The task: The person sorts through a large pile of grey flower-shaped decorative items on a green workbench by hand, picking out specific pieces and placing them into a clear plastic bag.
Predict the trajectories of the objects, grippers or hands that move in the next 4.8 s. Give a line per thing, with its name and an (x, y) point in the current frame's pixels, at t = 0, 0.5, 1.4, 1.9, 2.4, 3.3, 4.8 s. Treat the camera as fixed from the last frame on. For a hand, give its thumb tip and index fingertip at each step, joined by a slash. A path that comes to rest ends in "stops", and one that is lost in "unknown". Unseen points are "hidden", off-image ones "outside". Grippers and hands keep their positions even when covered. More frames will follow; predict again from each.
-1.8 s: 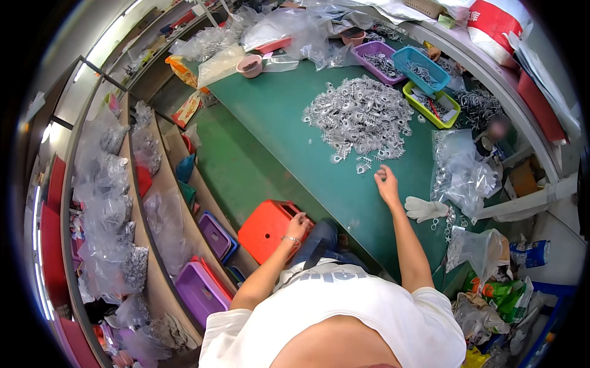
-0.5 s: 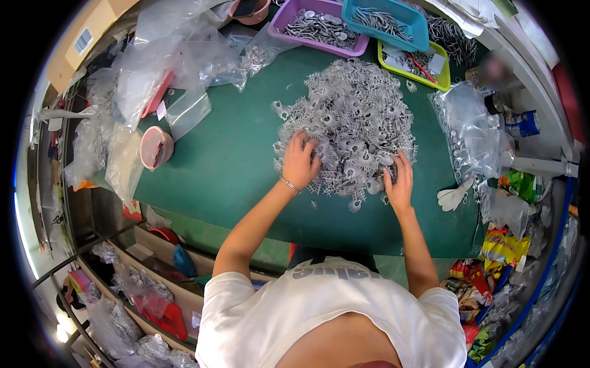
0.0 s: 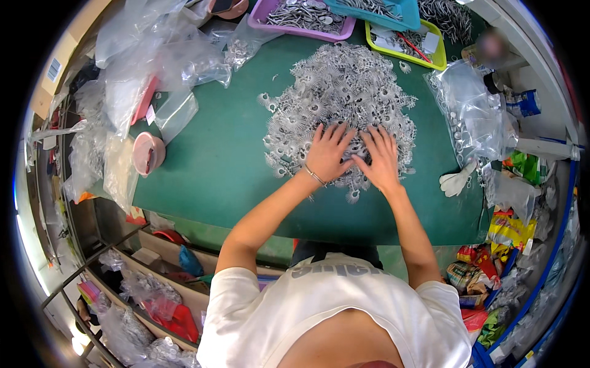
pile of grey flower-shaped pieces: (341, 115) (341, 117) (338, 119) (339, 125) (339, 126) (335, 130) (333, 130)
left hand: (352, 159)/(351, 131) (301, 167)/(300, 149) (321, 154)/(334, 134) (283, 174)/(287, 157) (279, 189)/(275, 177) (314, 179)/(308, 165) (317, 179)/(319, 162)
right hand: (359, 154)/(369, 132) (372, 180)/(379, 170) (364, 180)/(366, 166) (394, 194)/(400, 188) (366, 165)/(372, 150) (362, 174)/(362, 157) (339, 193)/(333, 179)

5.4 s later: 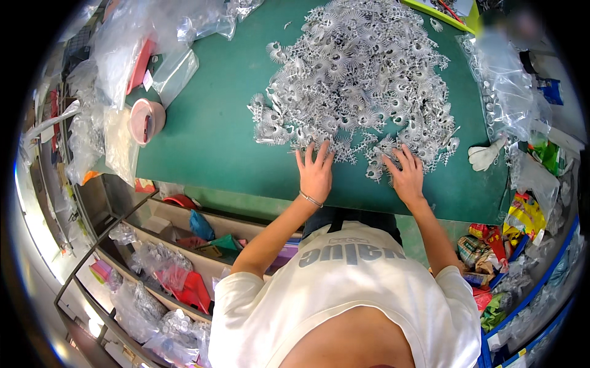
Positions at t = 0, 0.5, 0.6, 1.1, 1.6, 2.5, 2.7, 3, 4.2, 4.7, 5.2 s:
pile of grey flower-shaped pieces: (360, 83) (365, 79) (360, 79) (359, 83) (358, 83) (365, 82) (346, 93) stops
left hand: (326, 168)/(333, 151) (346, 122)/(341, 96) (336, 90)/(318, 61) (314, 93)/(309, 72) (311, 133)/(321, 120) (315, 137)/(322, 122) (317, 92)/(324, 68) unknown
right hand: (398, 169)/(385, 155) (386, 132)/(391, 110) (380, 91)/(385, 66) (386, 68)/(385, 46) (397, 117)/(401, 102) unknown

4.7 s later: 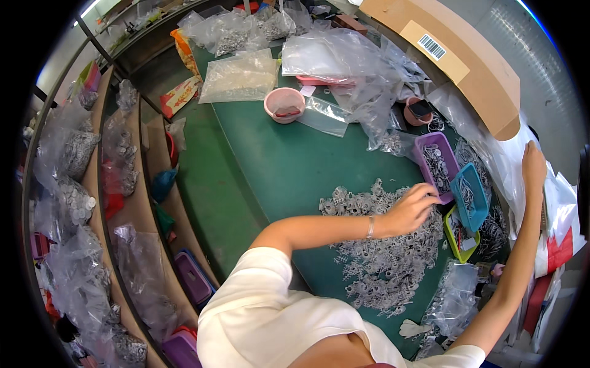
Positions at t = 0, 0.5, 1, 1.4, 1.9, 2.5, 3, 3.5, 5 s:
large clear plastic bag: (327, 55) (327, 55) (335, 59) (339, 63) (279, 167) (284, 169) (282, 165) (291, 164) (291, 174)
stack of white plastic sheets: (513, 166) (515, 178) hidden hidden hidden hidden hidden hidden hidden
left hand: (428, 211)/(438, 203) (287, 222)/(281, 206) (287, 223)/(275, 210) (287, 223)/(276, 208) (284, 217)/(274, 203) (232, 179)/(243, 177) (248, 154)/(222, 150) (253, 168)/(244, 154) (353, 284)/(363, 279)
right hand: (527, 146)/(531, 151) (409, 190)/(418, 164) (366, 69)/(367, 74) (377, 58)/(376, 53) (301, 206)/(298, 200) (304, 222)/(300, 218) (286, 232)/(288, 225) (337, 289)/(344, 286) (383, 305)/(389, 307)

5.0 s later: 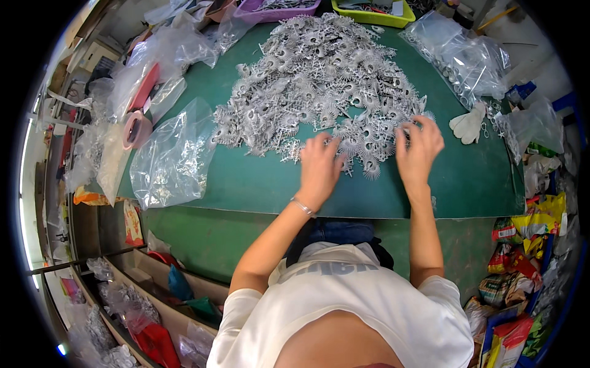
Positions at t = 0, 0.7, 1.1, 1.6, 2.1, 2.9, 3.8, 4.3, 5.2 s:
small bunch of grey flower pieces: hidden (349, 169) (338, 165) (338, 174) (340, 159) hidden hidden hidden hidden
small bunch of grey flower pieces: hidden hidden hidden hidden hidden hidden (271, 140) (289, 153) (318, 186)
left hand: (338, 156)/(336, 139) (333, 154)/(346, 153) (337, 177)/(338, 152) (335, 187)/(341, 156) (336, 174)/(334, 153) (175, 181)/(172, 170) (278, 148)/(265, 135) (279, 158)/(281, 148) (309, 169)/(327, 166)
right hand: (400, 135)/(407, 128) (368, 169)/(370, 168) (365, 150)/(371, 144) (347, 168)/(345, 152) (338, 163)/(334, 154) (200, 151)/(196, 146) (351, 143)/(352, 119) (370, 142)/(375, 125) (352, 162)/(349, 159)

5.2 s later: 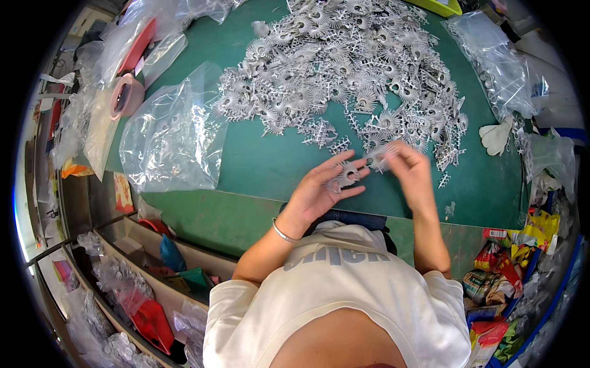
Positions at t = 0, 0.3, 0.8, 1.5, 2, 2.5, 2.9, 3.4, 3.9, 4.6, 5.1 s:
small bunch of grey flower pieces: (342, 178) (348, 194) (341, 197) (334, 192) (336, 201) (344, 200) (358, 192) (347, 186) (361, 194) (374, 186) (368, 193)
left hand: (336, 159)/(353, 155) (351, 176)/(362, 172) (346, 181)/(356, 175) (337, 178)/(344, 172) (333, 175)/(348, 175) (347, 180)/(358, 174) (364, 183)/(368, 164) (350, 166)/(358, 157) (367, 172)/(377, 170) (369, 176)/(384, 163) (378, 175)/(383, 164)
right hand: (384, 157)/(381, 153) (382, 148)/(390, 139) (390, 153)/(394, 146) (392, 161)/(390, 154) (368, 178)/(369, 169) (364, 194)/(367, 183) (393, 179)/(392, 174) (413, 173)/(416, 170) (394, 174)/(410, 161) (415, 170)/(417, 155) (429, 159)/(429, 156)

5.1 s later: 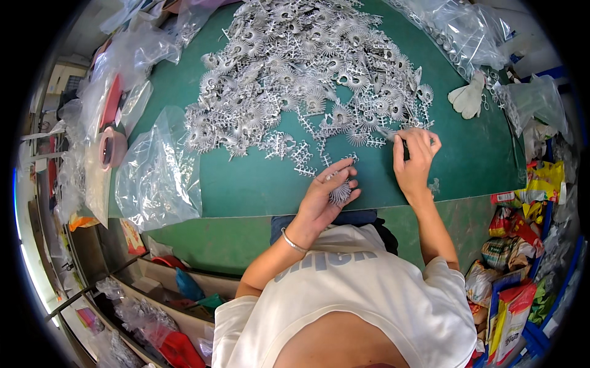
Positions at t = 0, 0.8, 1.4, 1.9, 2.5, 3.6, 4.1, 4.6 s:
small bunch of grey flower pieces: (339, 190) (332, 183) (337, 117) (314, 133) (341, 98) (324, 148) (313, 133) (306, 106)
left hand: (343, 170)/(350, 158) (343, 172)/(342, 158) (346, 123)/(337, 105) (315, 111)/(328, 104) (346, 98)/(341, 95) (329, 126)/(340, 123) (325, 131)/(325, 123) (310, 108)/(304, 98)
right hand: (395, 141)/(395, 137) (396, 131)/(396, 127) (422, 120)/(419, 117) (405, 95)/(408, 97) (415, 104)/(416, 105) (361, 119)/(356, 117) (361, 122)/(358, 121) (347, 85)/(344, 77)

